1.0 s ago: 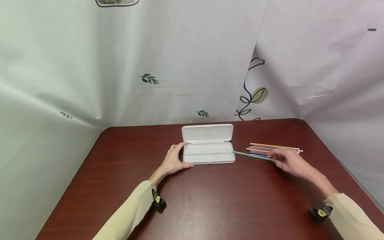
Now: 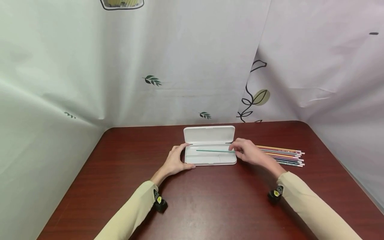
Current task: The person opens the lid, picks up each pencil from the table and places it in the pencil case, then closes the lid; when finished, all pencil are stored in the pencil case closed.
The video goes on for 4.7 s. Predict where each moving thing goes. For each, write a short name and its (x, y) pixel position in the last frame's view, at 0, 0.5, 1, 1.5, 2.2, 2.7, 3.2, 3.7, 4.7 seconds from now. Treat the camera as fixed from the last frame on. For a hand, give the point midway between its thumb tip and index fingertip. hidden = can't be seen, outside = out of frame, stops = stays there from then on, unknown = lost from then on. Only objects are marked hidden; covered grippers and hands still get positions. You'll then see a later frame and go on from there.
green pencil: (218, 151) (210, 151) (209, 153) hidden hidden hidden hidden hidden hidden
teal pencil: (286, 163) (286, 163) (286, 163) (286, 163) (286, 163) (273, 161) (273, 162) (274, 162) (244, 153)
right hand: (231, 152) (222, 151) (220, 152) (224, 150) (278, 161) (293, 168) (293, 168) (293, 168) (262, 157)

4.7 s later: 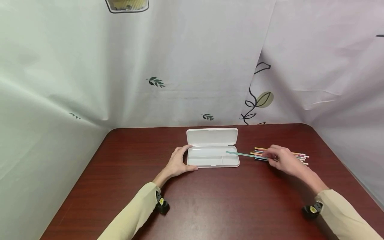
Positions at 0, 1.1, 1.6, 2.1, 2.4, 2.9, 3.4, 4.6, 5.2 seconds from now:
teal pencil: (248, 155) (217, 153) (211, 155) (210, 155) (210, 151) (212, 155) stops
right hand: (266, 160) (232, 154) (225, 155) (224, 155) (226, 154) (260, 156) (293, 168) (297, 169) (297, 169)

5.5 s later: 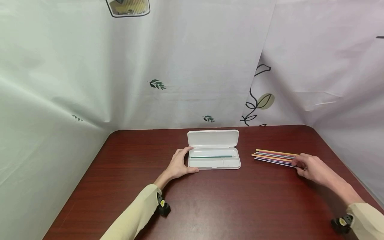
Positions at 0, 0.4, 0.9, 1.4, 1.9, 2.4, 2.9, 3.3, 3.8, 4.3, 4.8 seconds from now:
blue-and-silver striped pencil: (279, 163) (265, 159) (243, 156) (227, 155) (215, 155) (212, 157) (212, 152) stops
right hand: (296, 169) (281, 164) (259, 159) (243, 158) (230, 157) (225, 157) (228, 156) (255, 155) (287, 165) (298, 169) (298, 169)

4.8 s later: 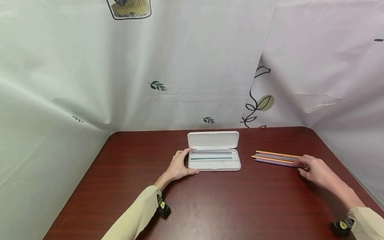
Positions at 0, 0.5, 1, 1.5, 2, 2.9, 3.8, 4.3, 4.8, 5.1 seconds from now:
dark blue pencil: (281, 164) (280, 164) (280, 166) (273, 162) (255, 158) (228, 156) (212, 158) stops
right hand: (298, 170) (297, 169) (297, 171) (290, 168) (272, 163) (244, 158) (227, 158) (225, 158) (252, 158) (278, 162)

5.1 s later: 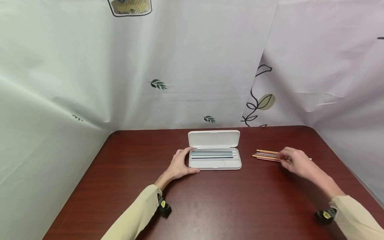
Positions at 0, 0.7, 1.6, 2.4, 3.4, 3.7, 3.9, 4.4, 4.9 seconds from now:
pink-red pencil: (271, 160) (271, 160) (283, 161) (281, 162) (257, 157) (250, 155) (244, 155) (232, 155) (221, 155)
right hand: (279, 162) (300, 167) (298, 168) (298, 168) (274, 163) (266, 161) (259, 159) (247, 157) (236, 157)

